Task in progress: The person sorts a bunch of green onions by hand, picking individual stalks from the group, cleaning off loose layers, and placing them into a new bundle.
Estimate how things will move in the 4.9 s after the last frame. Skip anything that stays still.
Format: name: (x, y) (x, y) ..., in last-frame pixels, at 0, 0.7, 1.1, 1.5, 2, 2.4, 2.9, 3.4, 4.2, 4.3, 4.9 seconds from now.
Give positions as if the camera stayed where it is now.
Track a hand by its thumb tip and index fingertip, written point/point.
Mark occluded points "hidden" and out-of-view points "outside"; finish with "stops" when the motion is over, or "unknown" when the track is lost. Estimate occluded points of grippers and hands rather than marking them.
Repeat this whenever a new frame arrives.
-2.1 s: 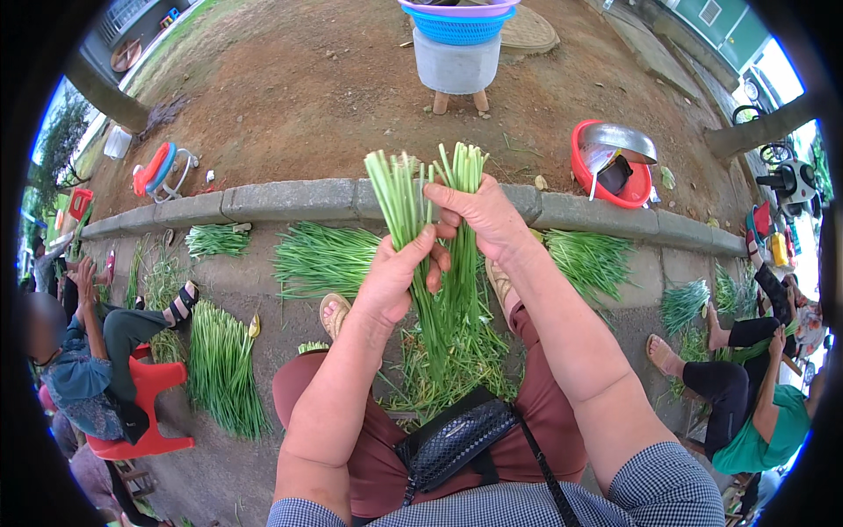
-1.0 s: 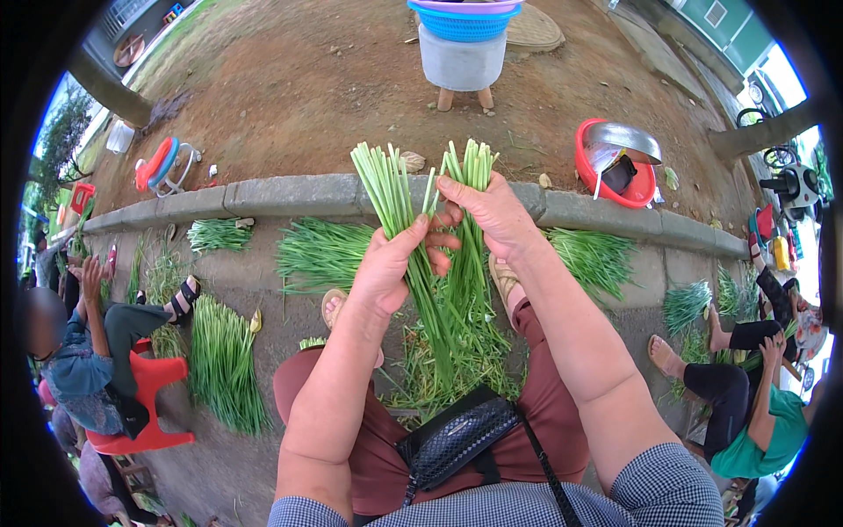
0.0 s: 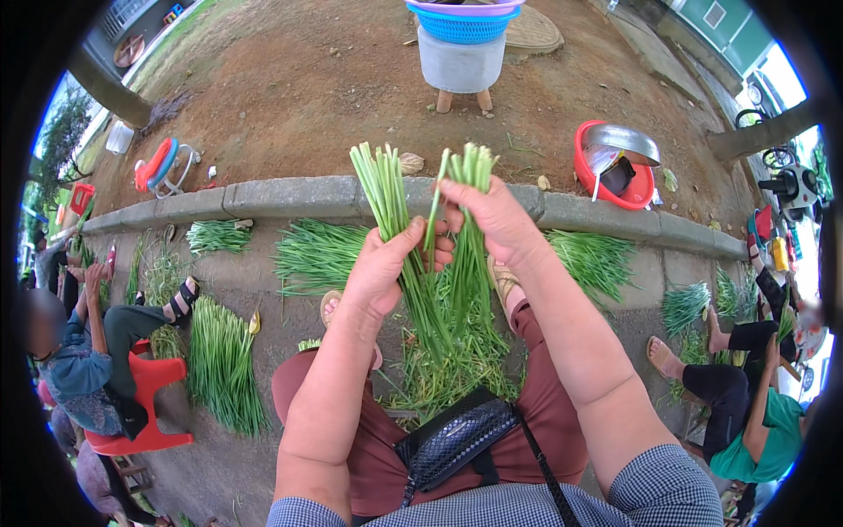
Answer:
bundle of green onions: (469, 240) (461, 244) (460, 242) (512, 216) (467, 240) (467, 234) (517, 208) (478, 225) (504, 207) (512, 210) (475, 225)
left hand: (420, 216)/(439, 225) (438, 227)/(454, 238) (429, 220)/(444, 233) (417, 221)/(436, 234) (439, 227)/(456, 241) (421, 215)/(432, 218) (405, 211)/(419, 215) (414, 215)/(435, 224) (420, 219)/(433, 237) (423, 222)/(434, 239) (411, 209)/(434, 230)
right hand: (446, 181)/(443, 187) (428, 196)/(428, 197) (436, 183)/(433, 195) (504, 141)/(502, 144) (433, 191)/(440, 189) (437, 185)/(443, 180) (522, 131)/(517, 136) (475, 151)/(476, 157) (522, 125)/(516, 139) (508, 137)/(505, 144) (476, 155)/(477, 162)

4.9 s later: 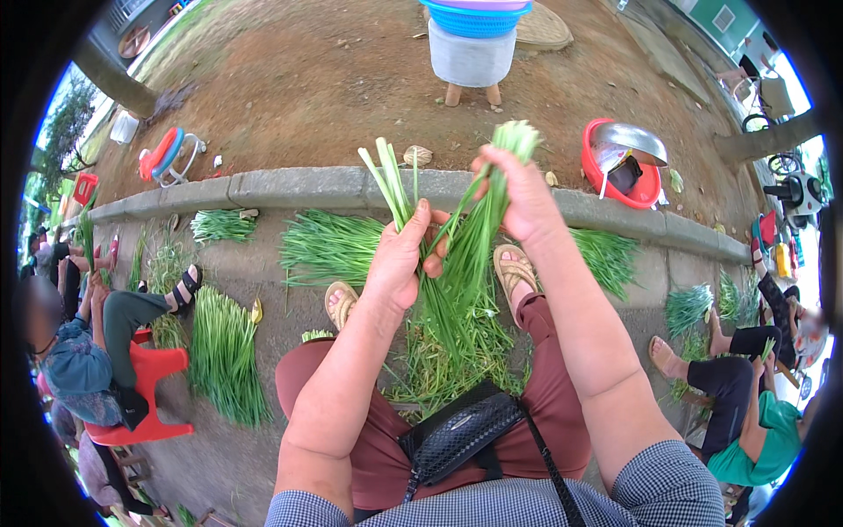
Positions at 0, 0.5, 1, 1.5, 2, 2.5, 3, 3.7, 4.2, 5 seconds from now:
bundle of green onions: (486, 217) (479, 230) (502, 212) (482, 228) (523, 214) (480, 227) (480, 227) (507, 210) (481, 228) (471, 236)
left hand: (423, 199)/(445, 221) (445, 216)/(457, 233) (442, 217)/(451, 238) (431, 204)/(445, 213) (409, 199)/(426, 208) (426, 204)/(433, 210) (427, 208)/(431, 208) (424, 213)/(426, 213) (434, 215)/(432, 216) (424, 204)/(435, 211)
right hand: (489, 147)/(489, 154) (443, 189)/(453, 188) (477, 163)/(479, 158) (454, 178)/(459, 178) (493, 159)/(493, 157) (456, 172)/(458, 171) (453, 173)/(455, 173) (498, 144)/(499, 149) (451, 179)/(454, 176) (445, 187)/(447, 183)

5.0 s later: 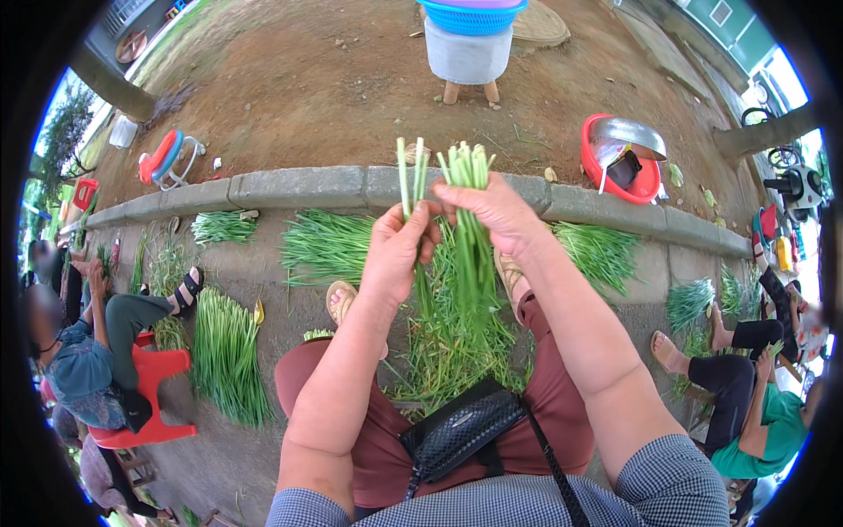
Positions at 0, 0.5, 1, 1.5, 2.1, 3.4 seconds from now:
bunch of green onions: (414, 237) (411, 240) (420, 238) (422, 217) hidden hidden
bundle of green onions: (470, 232) (478, 217) (472, 224) (462, 228) (452, 227) (464, 228)
left hand: (422, 201)/(434, 208) (419, 204)/(432, 217) (436, 210)/(451, 225) (434, 210)/(441, 211) (471, 234)/(453, 210) (472, 251)/(439, 184)
right hand: (443, 184)/(445, 179) (481, 144)/(481, 146) (454, 167)/(453, 170) (438, 181)/(444, 181) (452, 160)/(446, 159) (453, 175)/(448, 173)

